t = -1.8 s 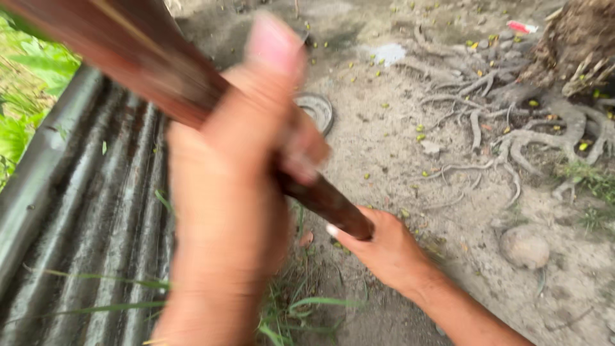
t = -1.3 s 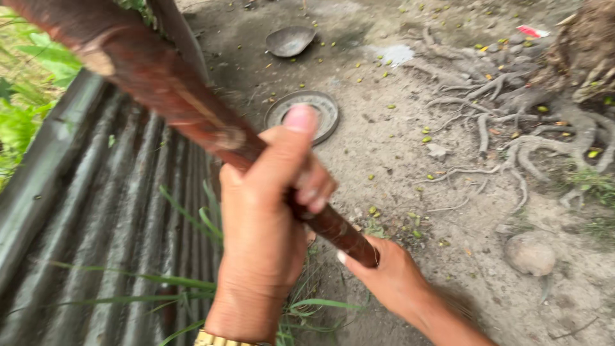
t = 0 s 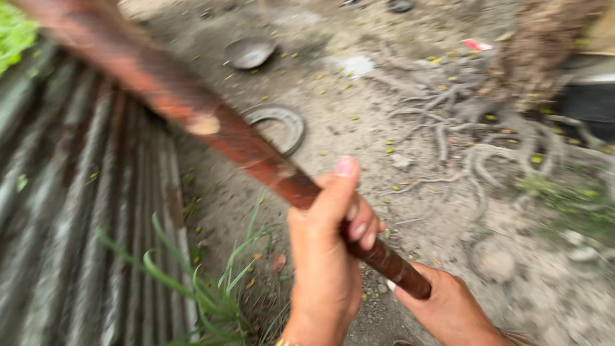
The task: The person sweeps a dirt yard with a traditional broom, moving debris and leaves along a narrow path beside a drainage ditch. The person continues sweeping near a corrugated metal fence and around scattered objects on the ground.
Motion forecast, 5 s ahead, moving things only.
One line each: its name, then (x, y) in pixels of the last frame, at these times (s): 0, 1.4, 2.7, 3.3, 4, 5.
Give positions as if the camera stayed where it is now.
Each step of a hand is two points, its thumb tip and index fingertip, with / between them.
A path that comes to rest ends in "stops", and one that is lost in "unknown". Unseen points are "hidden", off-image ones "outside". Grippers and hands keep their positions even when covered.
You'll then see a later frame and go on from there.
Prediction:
stick broom with reddish wooden handle: (392, 266) (249, 142) (378, 47) (403, 38) outside outside
left hand: (343, 153)/(346, 207) outside/(145, 28) outside outside outside outside
right hand: (388, 283)/(394, 273) (255, 188)/(257, 189) (362, 106)/(362, 107) (375, 100)/(367, 104) (350, 17)/(356, 16) outside

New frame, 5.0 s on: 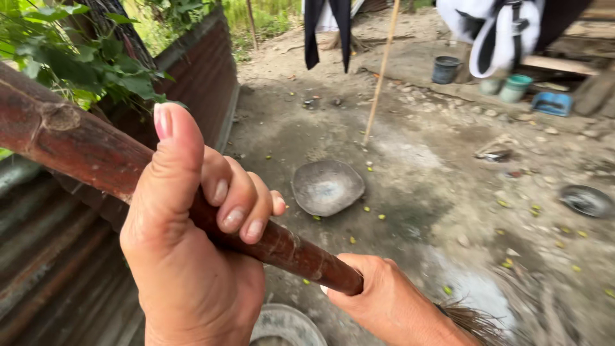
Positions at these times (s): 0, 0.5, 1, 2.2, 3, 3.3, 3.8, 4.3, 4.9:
stick broom with reddish wooden handle: (332, 272) (303, 104) (283, 50) (252, 5) (261, 28) (247, 11) (272, 27) (273, 24) (277, 21)
left hand: (154, 108)/(201, 196) (241, 1)/(256, 45) outside/(247, 12) outside (250, 5)/(253, 10) outside (258, 6)/(264, 11) (263, 5)/(267, 8) outside/(270, 4)
right hand: (331, 287)/(343, 284) (301, 141)/(311, 140) (283, 81)/(292, 82) (254, 28)/(257, 28) (265, 47)/(266, 45) (248, 29)/(250, 30) (276, 45)/(277, 45) (276, 41)/(278, 41) (279, 39)/(278, 39)

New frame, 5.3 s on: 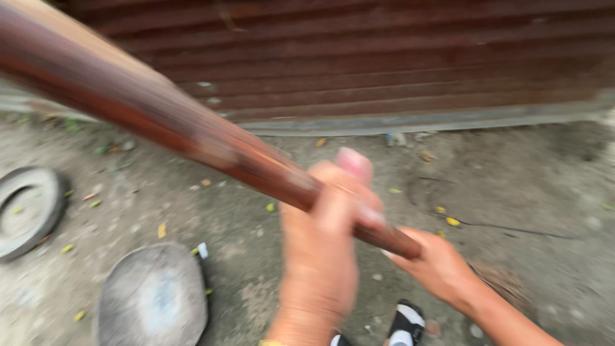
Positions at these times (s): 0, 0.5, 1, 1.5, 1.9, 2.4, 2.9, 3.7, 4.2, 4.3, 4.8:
stick broom with reddish wooden handle: (392, 240) (281, 253) (72, 308) (320, 262) (359, 209) (427, 243) (405, 208) (330, 229) (331, 237) (383, 217) (279, 209)
left hand: (350, 167)/(353, 210) (74, 193)/(109, 235) unknown
right hand: (388, 255)/(387, 241) (306, 255)/(319, 250) (124, 299)/(144, 294) (338, 275)/(337, 269) (361, 226)/(380, 223) (438, 264)/(440, 261) (395, 229)/(401, 229) (336, 243)/(339, 233) (342, 255)/(335, 242) (390, 234)/(386, 223) (285, 229)/(290, 220)

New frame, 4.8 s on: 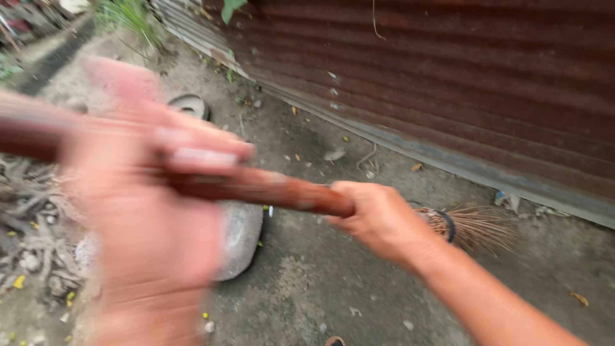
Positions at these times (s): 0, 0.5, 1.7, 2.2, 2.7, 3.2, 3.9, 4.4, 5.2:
stick broom with reddish wooden handle: (325, 200) (280, 198) (181, 166) (157, 139) (174, 124) (143, 134) (199, 88) (191, 49) (186, 79)
left hand: (141, 94)/(161, 160) (135, 128)/(162, 172) (52, 90)/(72, 124) outside outside/(48, 93) (5, 50)/(27, 87) (103, 25)/(120, 55) outside/(105, 3) (92, 5)/(120, 35)
right hand: (330, 220)/(339, 216) (296, 213)/(301, 204) (217, 190)/(222, 184) (196, 166)/(205, 160) (210, 150)/(215, 147) (174, 161)/(182, 158) (228, 118)/(231, 116) (207, 87)/(210, 88) (212, 117)/(210, 119)

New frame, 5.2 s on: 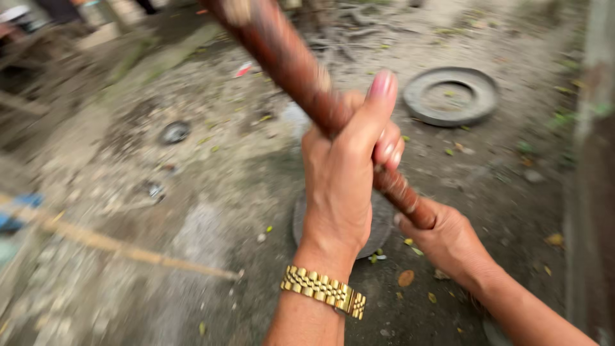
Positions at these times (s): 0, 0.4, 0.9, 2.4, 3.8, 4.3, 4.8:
stick broom with reddish wooden handle: (408, 202) (388, 335) outside (406, 315) (484, 169) (489, 130) (466, 98)
left hand: (384, 80)/(367, 141) (268, 217)/(262, 299) unknown
right hand: (398, 222)/(399, 216) (377, 313)/(388, 315) outside (358, 326)/(323, 309) (411, 227)/(410, 222) (433, 194)/(443, 190) (421, 167)/(426, 169)

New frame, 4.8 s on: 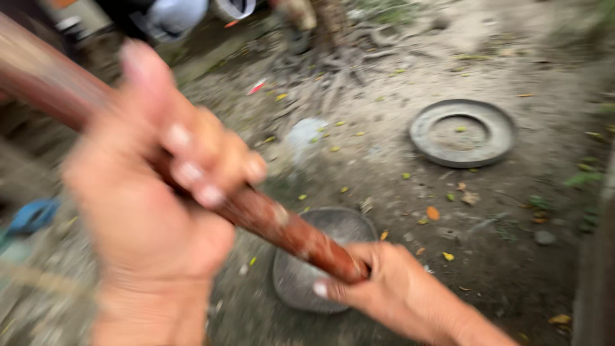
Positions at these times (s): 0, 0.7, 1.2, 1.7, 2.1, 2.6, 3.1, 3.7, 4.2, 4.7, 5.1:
stick broom with reddish wooden handle: (336, 259) (375, 169) (385, 138) (445, 104) (446, 124) (447, 108) (406, 60) (411, 39) (451, 63) (466, 66) (449, 34)
left hand: (143, 65)/(167, 158) (309, 58)/(310, 85) outside/(301, 30) outside outside/(432, 26) (407, 9)/(407, 40) outside outside outside outside/(446, 0) outside
right hand: (326, 292)/(337, 290) (382, 203)/(382, 196) (383, 186)/(396, 187) (417, 158)/(433, 164) (424, 170)/(423, 166) (435, 154)/(445, 154) (401, 113)/(409, 115) (398, 101)/(406, 100) (440, 112)/(438, 110) (454, 112)/(457, 113) (432, 97)/(429, 97)

